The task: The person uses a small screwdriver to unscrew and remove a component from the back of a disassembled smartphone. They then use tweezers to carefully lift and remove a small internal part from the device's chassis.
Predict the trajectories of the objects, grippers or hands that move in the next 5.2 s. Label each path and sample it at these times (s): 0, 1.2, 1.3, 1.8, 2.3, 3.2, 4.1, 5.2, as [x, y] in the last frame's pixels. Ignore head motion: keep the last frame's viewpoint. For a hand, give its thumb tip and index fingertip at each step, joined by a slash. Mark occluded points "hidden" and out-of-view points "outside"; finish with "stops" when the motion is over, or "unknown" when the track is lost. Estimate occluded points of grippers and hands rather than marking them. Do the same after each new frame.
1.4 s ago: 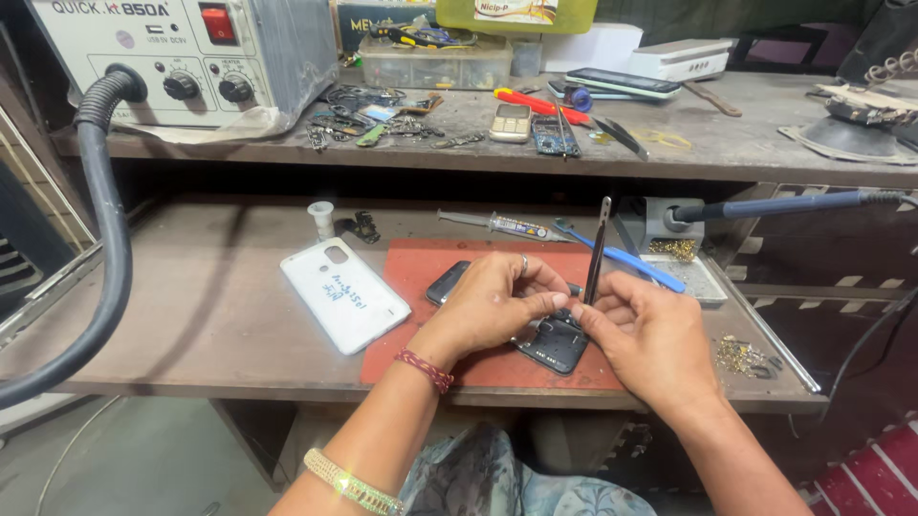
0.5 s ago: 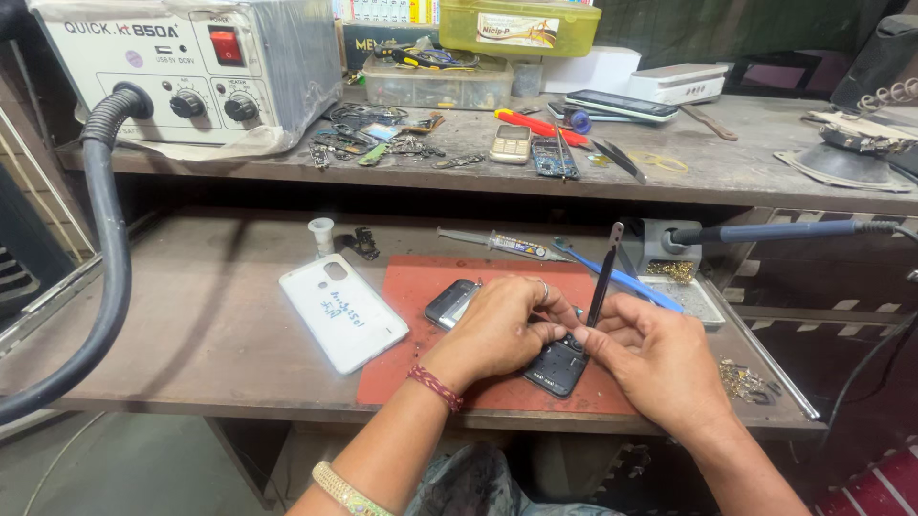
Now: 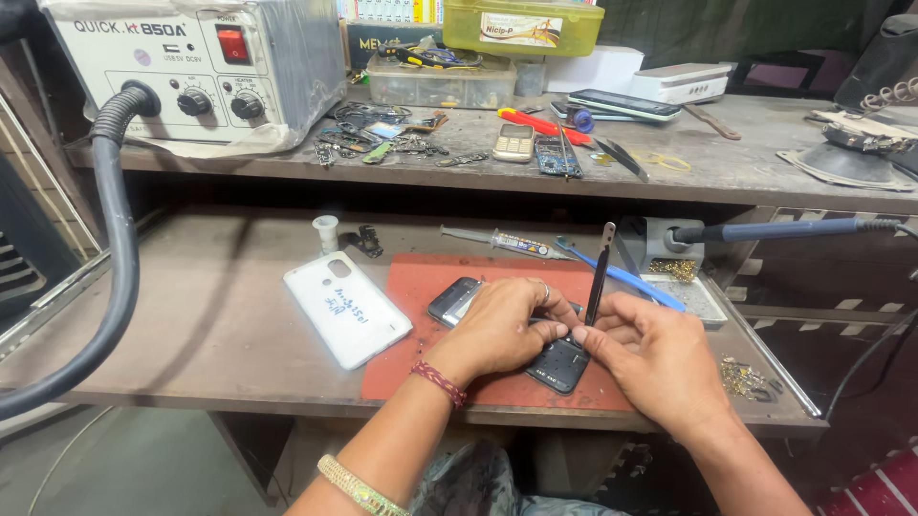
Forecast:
black metal tweezers: [598, 280] [593, 286] [593, 284] [599, 281] [604, 273] [568, 228] [571, 305] [573, 303]
small black and teal screwdriver: [577, 309] [577, 309] [577, 309] [577, 309] [577, 309] [553, 303] [619, 264] [601, 292]
left hand: [559, 330]/[565, 321] [560, 329]/[565, 321] [560, 329]/[565, 321] [560, 329]/[565, 320] [560, 330]/[566, 321] [567, 253]/[568, 231] [547, 315]/[556, 300] [554, 330]/[560, 312]
right hand: [578, 333]/[586, 317] [578, 339]/[582, 319] [579, 339]/[581, 317] [583, 337]/[582, 319] [582, 330]/[586, 315] [571, 314]/[577, 286] [617, 296]/[611, 277] [600, 322]/[599, 301]

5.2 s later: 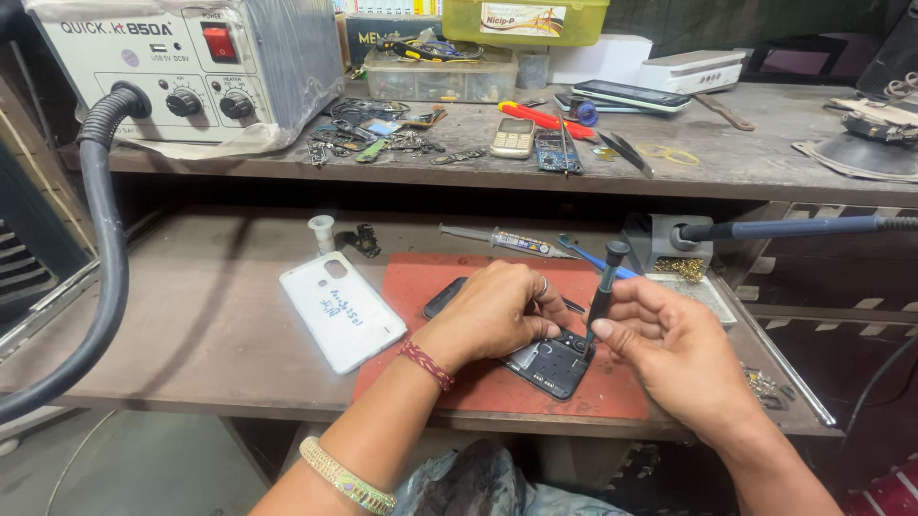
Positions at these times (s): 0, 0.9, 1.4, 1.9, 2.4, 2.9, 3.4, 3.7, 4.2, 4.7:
black disassembled smartphone: [512, 341] [507, 339] [507, 339] [507, 339] [507, 339] [507, 339] [507, 339] [507, 323] [511, 333] [510, 333]
left hand: [552, 335]/[559, 316] [611, 301]/[609, 288] [641, 312]/[594, 272] [608, 303]/[582, 279] [606, 290]/[629, 280] [612, 310]/[580, 279] [605, 311]/[621, 271] [603, 310]/[596, 276] [575, 266]/[582, 260] [562, 324]/[571, 308]
right hand: [601, 327]/[600, 305] [598, 330]/[579, 314] [585, 341]/[600, 326] [593, 337]/[581, 300] [587, 333]/[577, 307] [580, 339]/[571, 313] [600, 327]/[582, 292] [591, 334]/[596, 326] [598, 322]/[587, 300] [604, 312]/[593, 290]

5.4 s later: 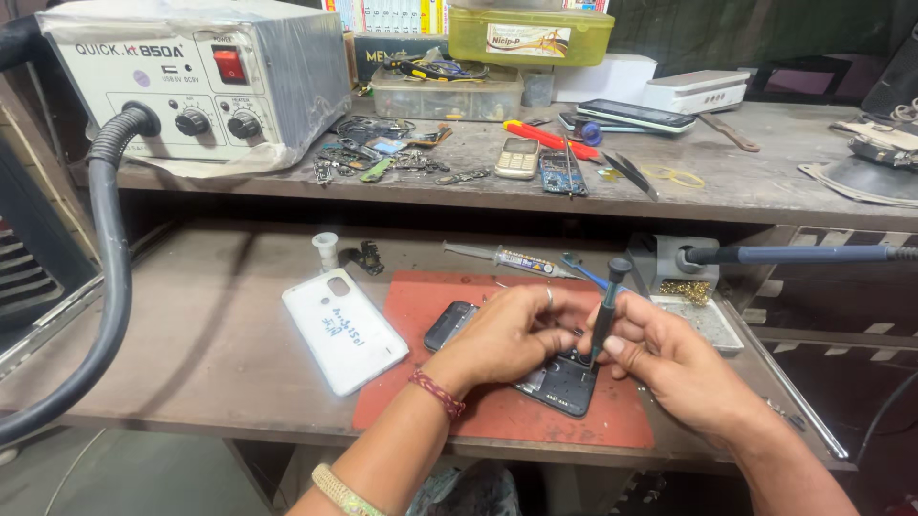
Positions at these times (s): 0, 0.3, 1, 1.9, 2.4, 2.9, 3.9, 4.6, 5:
left hand: [573, 342]/[593, 311] [601, 311]/[615, 303] [613, 309]/[629, 302] [615, 326]/[598, 308] [647, 317]/[634, 297] [634, 329]/[588, 296] [630, 323]/[587, 290] [632, 310]/[605, 292] [613, 282]/[619, 278]
right hand: [605, 343]/[586, 330] [602, 343]/[576, 314] [603, 351]/[589, 309] [599, 337]/[586, 325] [603, 348]/[590, 331] [588, 350]/[587, 345] [592, 347]/[590, 342] [620, 350]/[598, 335] [601, 335]/[586, 324]

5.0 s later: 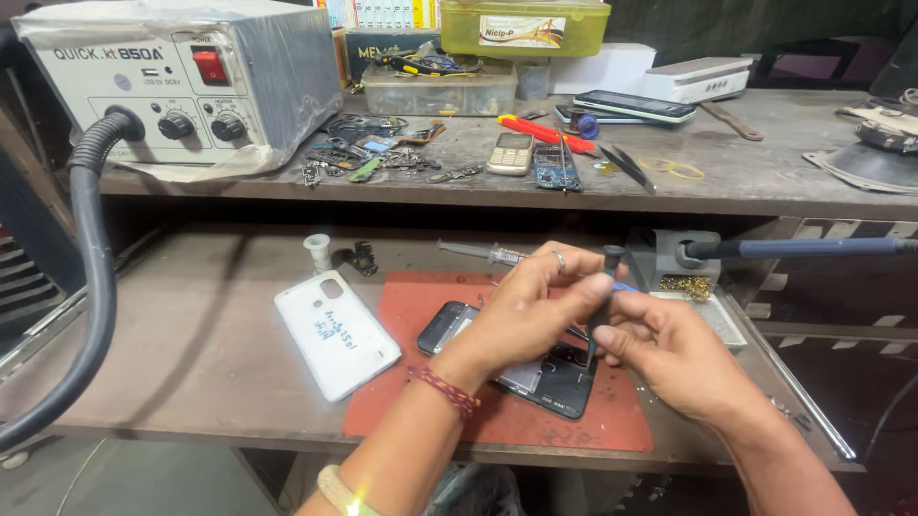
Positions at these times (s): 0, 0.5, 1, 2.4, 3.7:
left hand: [605, 281]/[612, 276] [624, 313]/[564, 290] [600, 304]/[619, 281] [601, 296]/[622, 297] [627, 329]/[565, 297]
right hand: [596, 335]/[581, 324] [589, 344]/[573, 333] [602, 342]/[580, 315] [598, 331]/[571, 334] [586, 353]/[586, 346]

